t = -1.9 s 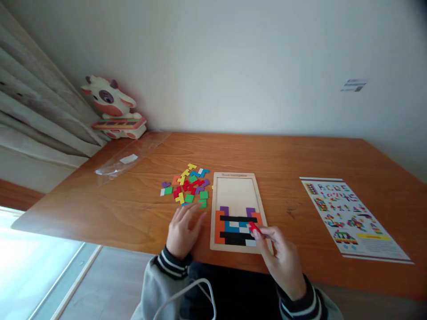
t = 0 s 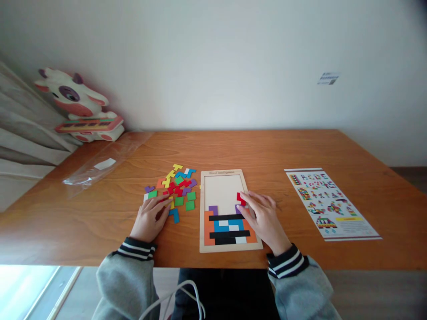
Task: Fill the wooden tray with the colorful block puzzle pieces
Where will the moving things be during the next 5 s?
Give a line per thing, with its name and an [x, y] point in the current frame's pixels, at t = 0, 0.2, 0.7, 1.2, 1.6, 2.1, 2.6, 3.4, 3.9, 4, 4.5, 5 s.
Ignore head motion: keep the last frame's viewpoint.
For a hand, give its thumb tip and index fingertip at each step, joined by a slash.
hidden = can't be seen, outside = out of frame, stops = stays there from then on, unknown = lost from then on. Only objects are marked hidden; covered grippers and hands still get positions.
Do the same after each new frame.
red zigzag block: [166, 193] [166, 193] [166, 193] [166, 193] [166, 193] [166, 193] [166, 193] [163, 195] [164, 200] [163, 199] [210, 220] [209, 206]
left hand: [169, 206]/[173, 200] [169, 206]/[173, 200] [169, 206]/[173, 200] [169, 207]/[172, 201] [169, 207]/[172, 201] [169, 207]/[173, 201] [168, 206]/[171, 199] [162, 205]/[167, 197] [164, 204]/[165, 196] [164, 204]/[165, 196] [205, 231]/[205, 220] [208, 218]/[211, 212]
right hand: [240, 207]/[238, 195] [245, 204]/[238, 197] [249, 209]/[240, 194] [247, 211]/[246, 191] [246, 213]/[244, 192] [246, 216]/[241, 199] [245, 218]/[238, 204] [250, 218]/[247, 203] [251, 217]/[253, 199] [252, 217]/[253, 199] [239, 224]/[233, 211] [233, 223]/[226, 213]

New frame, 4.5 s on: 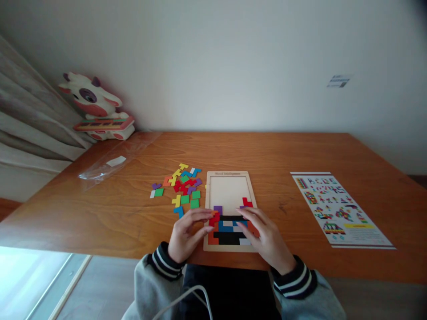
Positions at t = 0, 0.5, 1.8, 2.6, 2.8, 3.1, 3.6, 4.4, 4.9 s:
red zigzag block: [214, 219] [213, 205] stops
green square block: [195, 204] [195, 204] [195, 204] [195, 204] [195, 204] [197, 207] [200, 213] [187, 219] [188, 217]
green square block: [196, 195] [196, 195] [196, 195] [196, 195] [196, 195] [196, 195] [196, 195] [196, 205] [205, 204]
left hand: [209, 228]/[209, 218] [213, 216]/[215, 211] [215, 218]/[221, 210] [203, 219]/[209, 211] [202, 220]/[209, 210] [195, 211]/[199, 202] [198, 216]/[201, 210] [189, 222]/[190, 214] [187, 220]/[188, 218]
right hand: [243, 224]/[237, 211] [237, 222]/[230, 212] [249, 220]/[244, 212] [253, 227]/[248, 211] [255, 230]/[251, 212] [257, 230]/[255, 211] [259, 227]/[257, 211] [197, 210]/[194, 202] [205, 207]/[203, 202]

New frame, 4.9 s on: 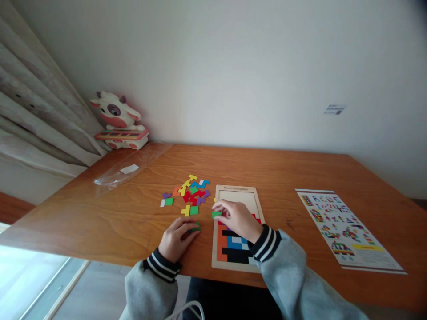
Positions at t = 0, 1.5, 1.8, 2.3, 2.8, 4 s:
green square block: [197, 228] [228, 243] [244, 221] [243, 220] [245, 224] [244, 228]
green square block: [216, 214] [235, 226] stops
left hand: [197, 229]/[198, 228] [224, 244]/[221, 240] [226, 238]/[229, 232] [236, 248]/[241, 236] [237, 249]/[241, 236] [237, 249]/[240, 240]
right hand: [216, 218]/[214, 212] [230, 248]/[226, 242] [245, 225]/[241, 219] [245, 218]/[243, 218] [244, 223]/[244, 222] [249, 220]/[247, 221]

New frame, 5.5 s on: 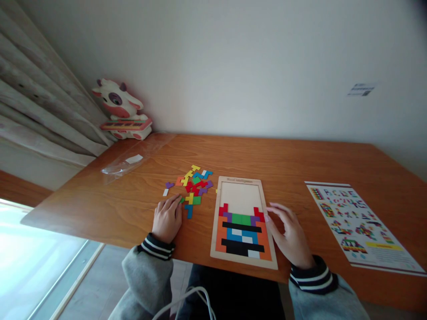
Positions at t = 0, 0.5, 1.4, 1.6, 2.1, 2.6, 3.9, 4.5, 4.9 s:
wooden puzzle tray: [242, 220] [242, 220] [242, 220] [242, 220] [242, 220] [242, 220] [258, 218] [242, 219] [242, 220]
left hand: [181, 204]/[183, 197] [182, 204]/[182, 198] [184, 204]/[183, 199] [189, 205]/[188, 198] [200, 207]/[203, 202] [210, 205]/[215, 194] [212, 201]/[214, 191] [199, 207]/[199, 196] [201, 208]/[201, 200]
right hand: [268, 218]/[266, 209] [268, 218]/[267, 210] [269, 217]/[266, 211] [269, 218]/[266, 210] [269, 218]/[266, 210] [263, 221]/[258, 207] [281, 219]/[274, 207] [265, 218]/[257, 208] [264, 219]/[259, 208]

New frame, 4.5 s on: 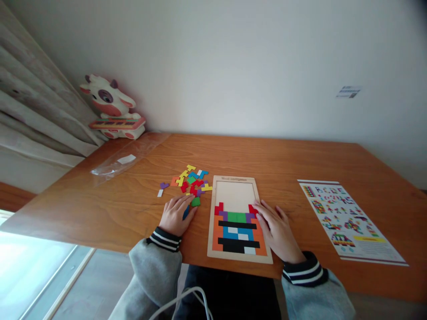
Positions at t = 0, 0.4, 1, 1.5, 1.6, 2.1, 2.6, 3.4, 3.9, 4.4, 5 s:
wooden puzzle tray: [238, 218] [238, 219] [237, 225] [239, 226] [239, 226] [239, 226] [239, 226] [239, 226] [239, 230] stops
green square block: hidden hidden hidden hidden [234, 229] [239, 226] [244, 209] [247, 214] [248, 218] stops
green square block: [195, 202] [197, 205] [201, 208] [227, 228] [232, 231] [231, 228] [231, 212] [230, 213] [229, 218] stops
left hand: [194, 207]/[195, 196] [197, 208]/[197, 200] [199, 211]/[202, 206] [225, 229]/[228, 227] [229, 232]/[233, 229] [230, 226]/[232, 223] [230, 208]/[232, 207] [218, 228]/[235, 212] [218, 230]/[234, 219] [215, 232]/[231, 224] [214, 227]/[227, 221]
right hand: [260, 217]/[253, 206] [259, 217]/[254, 207] [261, 225]/[254, 212] [252, 233]/[248, 223] [247, 235]/[243, 228] [244, 228]/[241, 224] [245, 207]/[243, 208] [249, 222]/[244, 205] [251, 224]/[245, 210] [250, 227]/[243, 218] [253, 223]/[245, 218]

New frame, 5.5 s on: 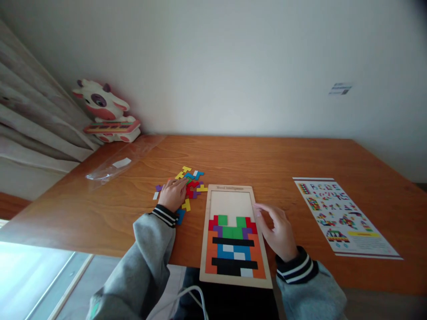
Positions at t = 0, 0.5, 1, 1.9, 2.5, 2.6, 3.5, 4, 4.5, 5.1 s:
green square block: [188, 181] [188, 180] [191, 185] [232, 210] [230, 214] [230, 214] [230, 214] [232, 217] [231, 224] [232, 223]
left hand: [185, 185]/[189, 181] [188, 184]/[187, 185] [191, 187]/[189, 182] [226, 226]/[232, 218] [225, 236]/[230, 227] [225, 236]/[230, 228] [225, 234]/[233, 224] [225, 233]/[231, 227] [226, 236]/[231, 233] [220, 250]/[226, 240]
right hand: [259, 213]/[255, 207] [259, 213]/[256, 206] [259, 213]/[255, 207] [252, 220]/[243, 214] [238, 227]/[230, 212] [238, 227]/[229, 212] [241, 226]/[233, 221] [241, 225]/[233, 216] [242, 226]/[232, 217] [249, 245]/[238, 238]

